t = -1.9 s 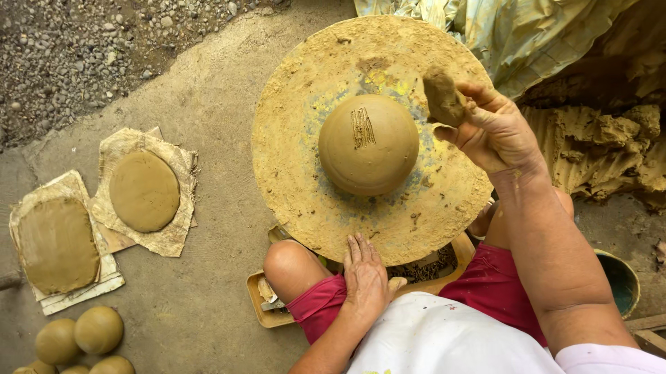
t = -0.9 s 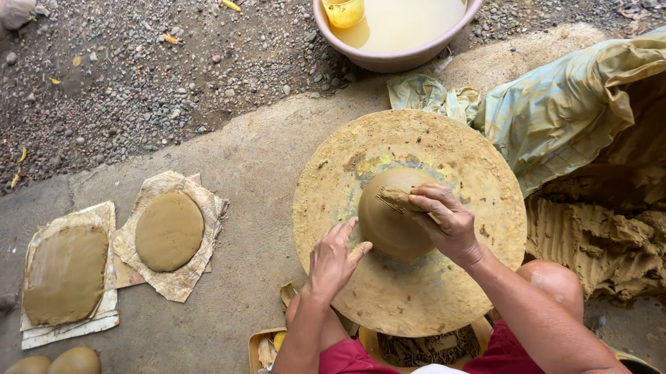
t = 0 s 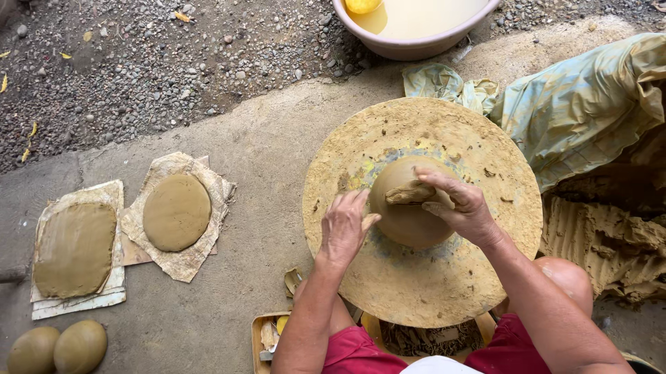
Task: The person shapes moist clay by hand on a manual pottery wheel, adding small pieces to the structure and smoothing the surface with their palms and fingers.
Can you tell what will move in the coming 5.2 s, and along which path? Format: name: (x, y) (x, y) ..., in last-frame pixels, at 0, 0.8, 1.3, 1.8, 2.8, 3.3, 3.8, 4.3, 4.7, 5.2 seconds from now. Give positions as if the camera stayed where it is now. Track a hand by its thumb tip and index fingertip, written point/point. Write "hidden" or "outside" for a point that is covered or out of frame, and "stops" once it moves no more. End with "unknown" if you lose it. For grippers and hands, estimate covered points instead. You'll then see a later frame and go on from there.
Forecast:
oblong piece of clay: (410, 193) (415, 198) (417, 203) (416, 200) (418, 199) (419, 199) (428, 195) (419, 204) (394, 195) (410, 187)
left hand: (378, 220)/(365, 194) (402, 215)/(396, 189) (400, 214)/(391, 197) (398, 213)/(393, 203) (415, 216)/(405, 196) (425, 215)/(411, 192) (428, 209)/(415, 189) (368, 182)/(358, 165) (394, 187)/(385, 167) (398, 187)/(391, 170)
right hand: (425, 207)/(421, 178) (430, 210)/(427, 190) (433, 210)/(428, 191) (433, 207)/(427, 189) (434, 206)/(427, 188) (432, 206)/(428, 189) (441, 213)/(429, 179) (441, 213)/(432, 186) (418, 186)/(416, 178) (562, 171)/(560, 161)

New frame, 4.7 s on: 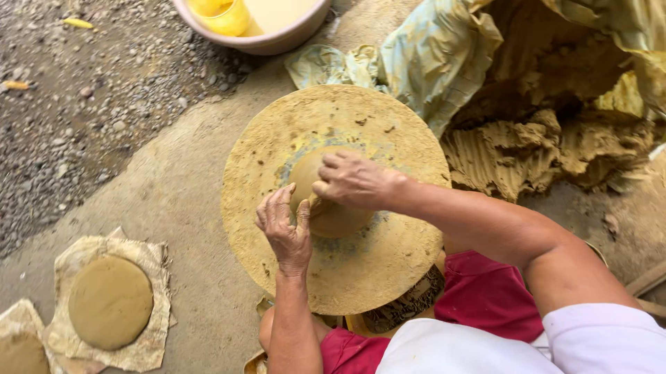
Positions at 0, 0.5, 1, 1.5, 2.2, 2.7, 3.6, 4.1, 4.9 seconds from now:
round clay-covered pottery wheel: (336, 199) (336, 199) (336, 199) (336, 199) (336, 199) (336, 199) (336, 199) (336, 199) (360, 212)
smooth clay dome: (332, 192) (332, 192) (332, 192) (332, 192) (332, 192) (332, 192) (332, 192) (332, 192) (350, 205)
oblong piece of clay: (315, 205) (323, 194) (333, 201) stops
left hand: (307, 201)/(291, 186) (310, 200)/(300, 185) (337, 209)/(313, 189) (352, 212)/(321, 185) (362, 214)/(312, 186) (348, 220)/(292, 201) (327, 222)/(291, 206) (338, 221)/(290, 196) (345, 213)/(313, 177)
right hand: (333, 187)/(328, 181) (438, 127)/(433, 119) (483, 162)/(494, 131) (418, 202)/(408, 179) (419, 199)/(410, 183) (424, 203)/(410, 182) (423, 204)/(410, 182) (419, 206)/(410, 183) (418, 225)/(424, 230)

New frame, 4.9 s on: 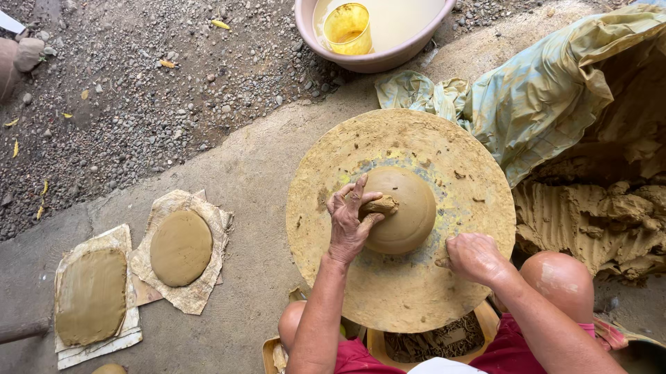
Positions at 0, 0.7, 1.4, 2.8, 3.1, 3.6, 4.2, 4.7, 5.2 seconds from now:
round clay-covered pottery wheel: (400, 219) (400, 216) (388, 199) (389, 192) stops
smooth clay dome: (392, 210) (392, 210) (383, 203) (383, 196) stops
oblong piece of clay: (380, 206) (382, 187) stops
left hand: (385, 216)/(364, 174) (333, 253)/(313, 223) (305, 226)/(279, 206) (380, 220)/(347, 180) (372, 211)/(344, 173) (369, 213)/(344, 174) (382, 208)/(349, 167) (396, 216)/(367, 160) (404, 210)/(365, 167)
right hand: (456, 249)/(461, 256) (413, 200)/(405, 186) (406, 206)/(407, 199) (421, 168)/(417, 159) stops

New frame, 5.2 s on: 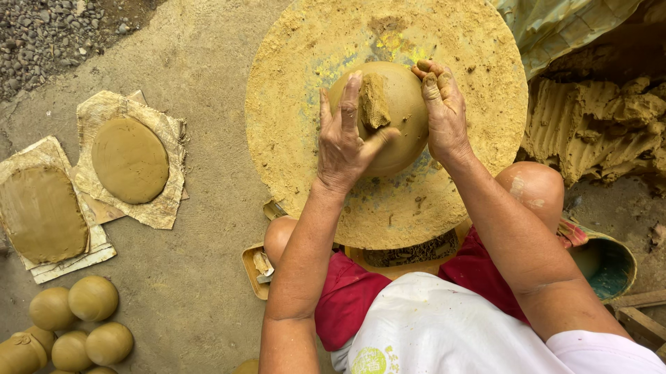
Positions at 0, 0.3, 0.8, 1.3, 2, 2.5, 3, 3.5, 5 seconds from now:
left hand: (401, 138)/(351, 81) (405, 128)/(341, 84) (388, 150)/(328, 115) (361, 142)/(324, 82) (354, 155)/(324, 98) (375, 180)/(333, 118) (383, 160)/(343, 98) (355, 128)/(344, 71) (363, 140)/(347, 74)
right hand: (428, 76)/(420, 63) (428, 77)/(423, 61) (426, 78)/(423, 62) (424, 79)/(421, 62) (425, 77)/(421, 62) (425, 78)/(423, 60) (423, 81)/(421, 65) (424, 77)/(420, 62) (404, 94)/(383, 59)

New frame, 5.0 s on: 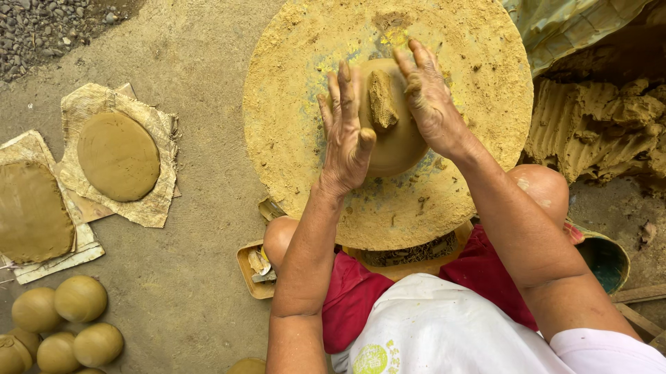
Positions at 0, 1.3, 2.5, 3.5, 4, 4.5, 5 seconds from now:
left hand: (371, 140)/(355, 70) (330, 131)/(309, 65) (333, 134)/(324, 69) (352, 127)/(357, 69) (363, 128)/(363, 72) (372, 169)/(339, 103) (387, 189)/(356, 123)
right hand: (415, 94)/(392, 56) (395, 151)/(399, 109) (405, 93)/(388, 69) (399, 91)/(388, 65) (395, 98)/(384, 69) (395, 131)/(390, 96) (384, 160)/(391, 109)

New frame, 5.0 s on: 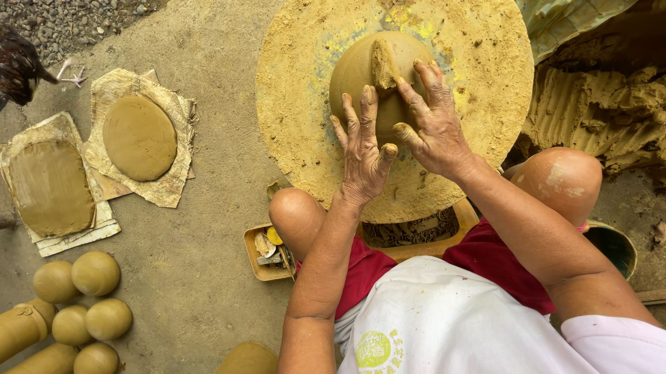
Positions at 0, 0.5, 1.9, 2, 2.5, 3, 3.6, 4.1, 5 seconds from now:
left hand: (394, 150)/(367, 91) (409, 239)/(393, 190) (405, 210)/(379, 180) (406, 211)/(373, 179) (431, 224)/(402, 181) (435, 224)/(410, 180) (321, 126)/(289, 99) (328, 125)/(303, 103) (220, 44)/outside
right hand: (392, 127)/(399, 82) (388, 126)/(397, 85) (378, 133)/(402, 82) (378, 131)/(404, 85) (373, 140)/(394, 88) (379, 130)/(395, 83) (381, 123)/(394, 72) (379, 126)/(393, 74) (399, 90)/(391, 68)

